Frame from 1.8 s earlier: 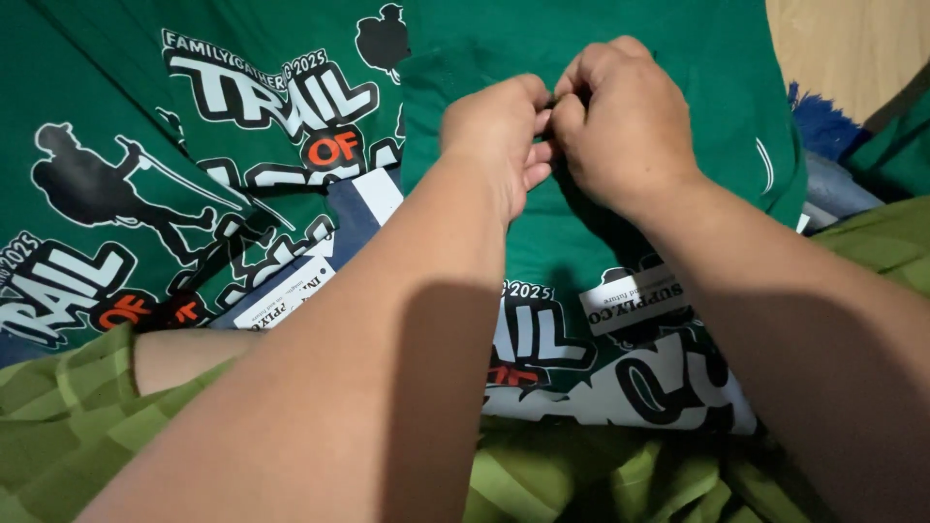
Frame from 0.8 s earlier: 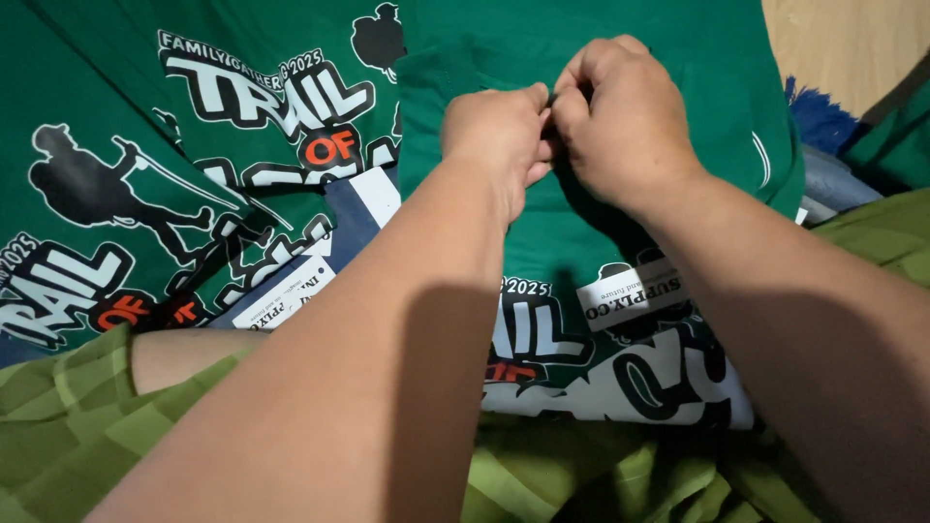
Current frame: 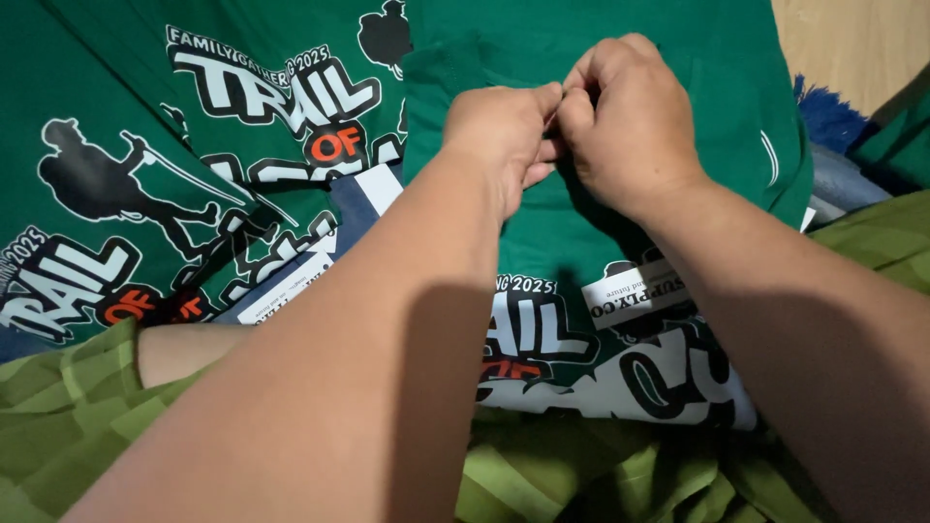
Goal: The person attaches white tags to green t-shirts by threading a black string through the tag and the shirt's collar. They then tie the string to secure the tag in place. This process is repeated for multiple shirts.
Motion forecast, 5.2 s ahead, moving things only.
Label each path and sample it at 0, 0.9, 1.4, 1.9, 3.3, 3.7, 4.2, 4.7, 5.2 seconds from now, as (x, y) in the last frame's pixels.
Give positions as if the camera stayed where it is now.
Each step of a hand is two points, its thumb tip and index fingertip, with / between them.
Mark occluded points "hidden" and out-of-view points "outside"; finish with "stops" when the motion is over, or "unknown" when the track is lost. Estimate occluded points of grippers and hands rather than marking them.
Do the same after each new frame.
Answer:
folded green printed t-shirt: (584, 244) (586, 244) (570, 246) (570, 246) (570, 246) (570, 246) (567, 247) (564, 249) (558, 256)
white tag with black string: (636, 293) (643, 262) (526, 165) (520, 168) (518, 168) (528, 152) (527, 105) (556, 106) (559, 126)
left hand: (554, 90)/(558, 113) (449, 94)/(464, 89) (367, 142)/(389, 148) (414, 164)/(428, 176) (521, 226)/(526, 237) (545, 223)/(541, 226) (499, 202)/(519, 161) (504, 174)/(506, 165) (506, 172)/(512, 164)
right hand: (582, 95)/(582, 100) (581, 105)/(582, 99) (637, 100)/(635, 97) (582, 136)/(586, 150) (549, 144)/(563, 140) (556, 136)/(584, 110) (575, 98)/(587, 65) (576, 109)/(599, 59) (582, 126)/(560, 89)

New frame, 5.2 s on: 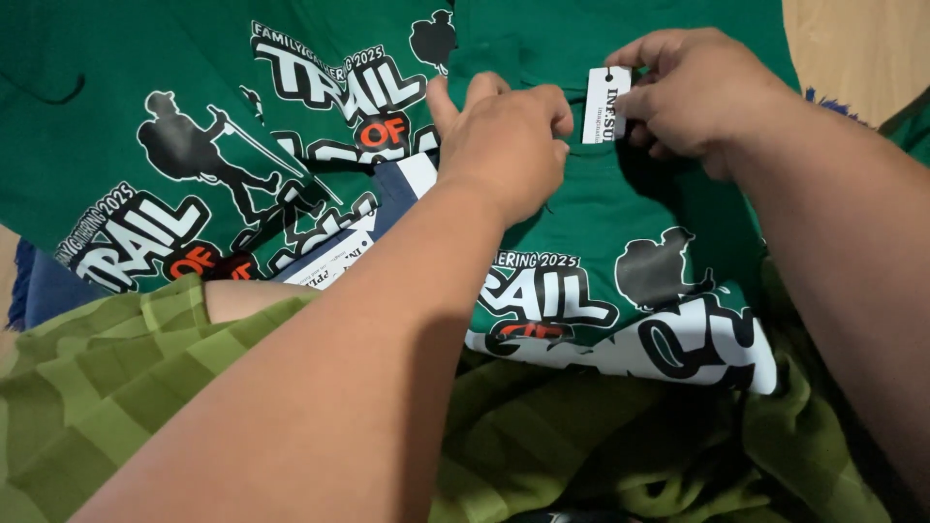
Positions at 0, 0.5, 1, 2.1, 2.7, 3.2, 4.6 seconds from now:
folded green printed t-shirt: (599, 225) (603, 229) (600, 230) (600, 233) (600, 215) (573, 223) outside
left hand: (553, 146)/(558, 140) (543, 139)/(540, 154) (543, 147)/(546, 151) (530, 109)/(509, 67) (496, 145)/(491, 150) (439, 152)/(442, 128) outside
right hand: (626, 107)/(606, 72) (630, 128)/(608, 93) (600, 144)/(603, 129) (726, 114)/(747, 89) (759, 110)/(739, 122) (681, 140)/(656, 108) outside

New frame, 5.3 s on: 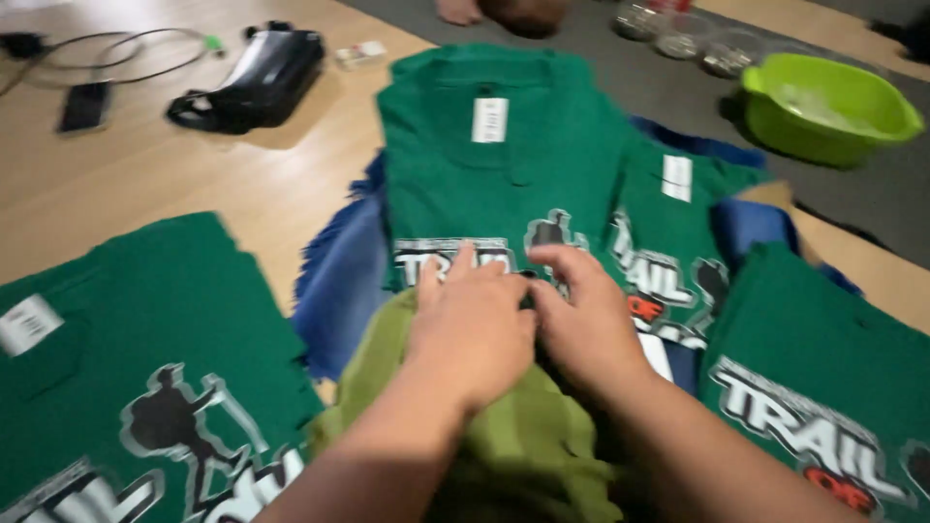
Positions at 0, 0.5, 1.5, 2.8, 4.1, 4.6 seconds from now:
white printed tag: hidden hidden hidden (608, 333) (655, 355) (761, 381)
white tags with blank backs: hidden hidden (781, 398) (758, 355) stops
left hand: (523, 317)/(522, 295) (614, 363)/(604, 369) (623, 385)/(609, 323) (605, 319)/(583, 321) (647, 336)/(642, 329) (754, 358)/(745, 348)
right hand: (538, 292)/(527, 258) (629, 405)/(625, 385) (803, 413)/(786, 392) (744, 387)/(751, 345) (686, 436)/(681, 424) (871, 381)/(860, 382)

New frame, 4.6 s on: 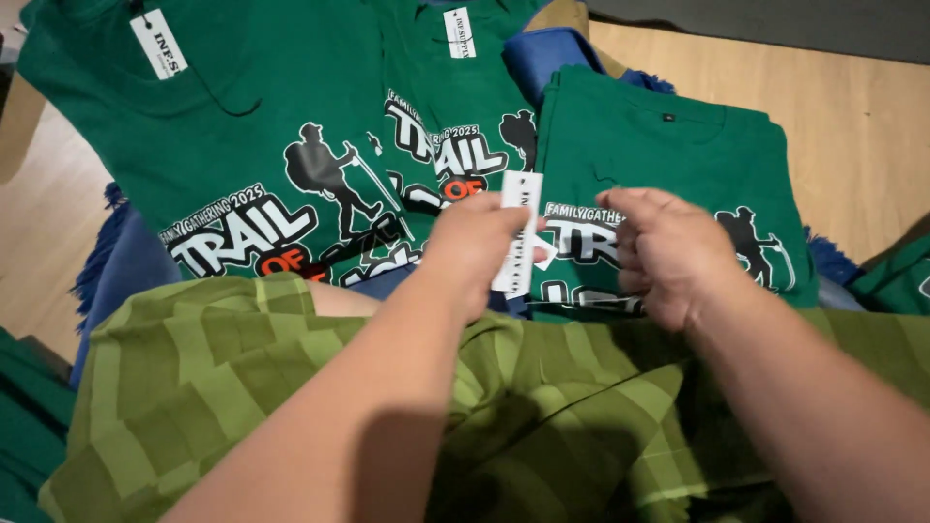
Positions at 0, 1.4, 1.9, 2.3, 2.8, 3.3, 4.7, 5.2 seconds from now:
stack of folded green t-shirts: (668, 182) (668, 182) (668, 182) (668, 182) (668, 182) (662, 186) (666, 186) (640, 214)
white tag with black string: hidden (630, 232) (615, 240) (608, 242) (669, 227) (581, 278) stops
white printed tag: (519, 232) (572, 208) (585, 202) (541, 219) (490, 239) (490, 239) hidden hidden
left hand: (521, 211)/(521, 203) (589, 206)/(581, 184) (579, 195)/(579, 188) (544, 223)/(502, 186) (604, 304)/(641, 259) (611, 293)/(589, 238) (587, 226)/(525, 178) (545, 261)/(535, 232)
right hand: (612, 188)/(608, 192) (597, 229)/(604, 175) (624, 204)/(613, 198) (635, 209)/(620, 209) (674, 286)/(664, 272) (656, 300)/(653, 270) (702, 254)/(681, 248) (692, 293)/(668, 282)

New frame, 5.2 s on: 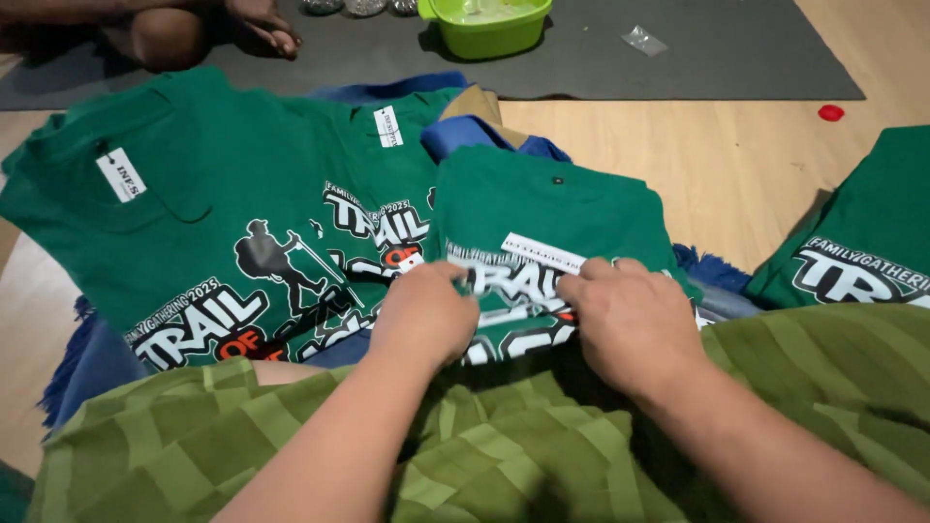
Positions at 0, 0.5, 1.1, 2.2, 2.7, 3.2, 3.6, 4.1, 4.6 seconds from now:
stack of folded green t-shirts: (549, 250) (513, 320) (511, 350) (513, 342) stops
left hand: (470, 304)/(463, 279) (428, 397)/(401, 399) (543, 322)/(536, 316) (483, 234)/(481, 227) (482, 228)/(479, 232) (477, 229)/(480, 235) (480, 226)/(482, 232) stops
right hand: (597, 312)/(578, 306) (555, 449)/(551, 415) (545, 313)/(537, 310) (519, 222)/(518, 222) (514, 222)/(516, 222) (512, 221)/(514, 222) (513, 217)/(514, 219) (512, 216)/(511, 221) (507, 219)/(507, 222)

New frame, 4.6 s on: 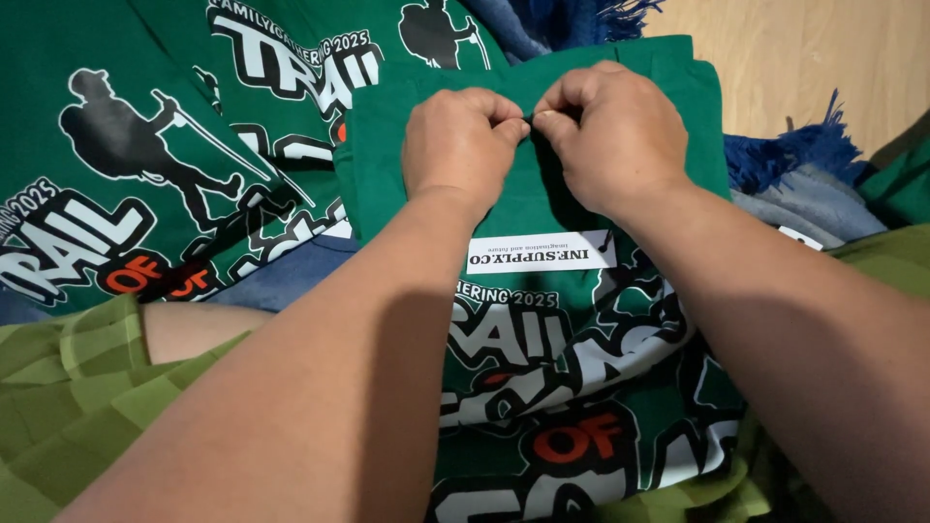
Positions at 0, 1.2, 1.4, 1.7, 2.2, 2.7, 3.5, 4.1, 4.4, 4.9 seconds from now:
left hand: (512, 126)/(511, 128) (520, 103)/(532, 135) (521, 114)/(524, 141) (520, 118)/(528, 133) (520, 117)/(538, 128) (519, 109)/(536, 128) (524, 101)/(538, 120) (520, 107)/(540, 125) (518, 115)/(544, 128) (525, 109)/(526, 112)
right hand: (553, 120)/(552, 124) (545, 118)/(546, 120) (544, 123)/(539, 119) (550, 119)/(548, 119) (555, 115)/(553, 125) (545, 110)/(543, 121) (548, 101)/(555, 113) (542, 102)/(547, 118) (537, 107)/(544, 128) (548, 101)/(552, 115)

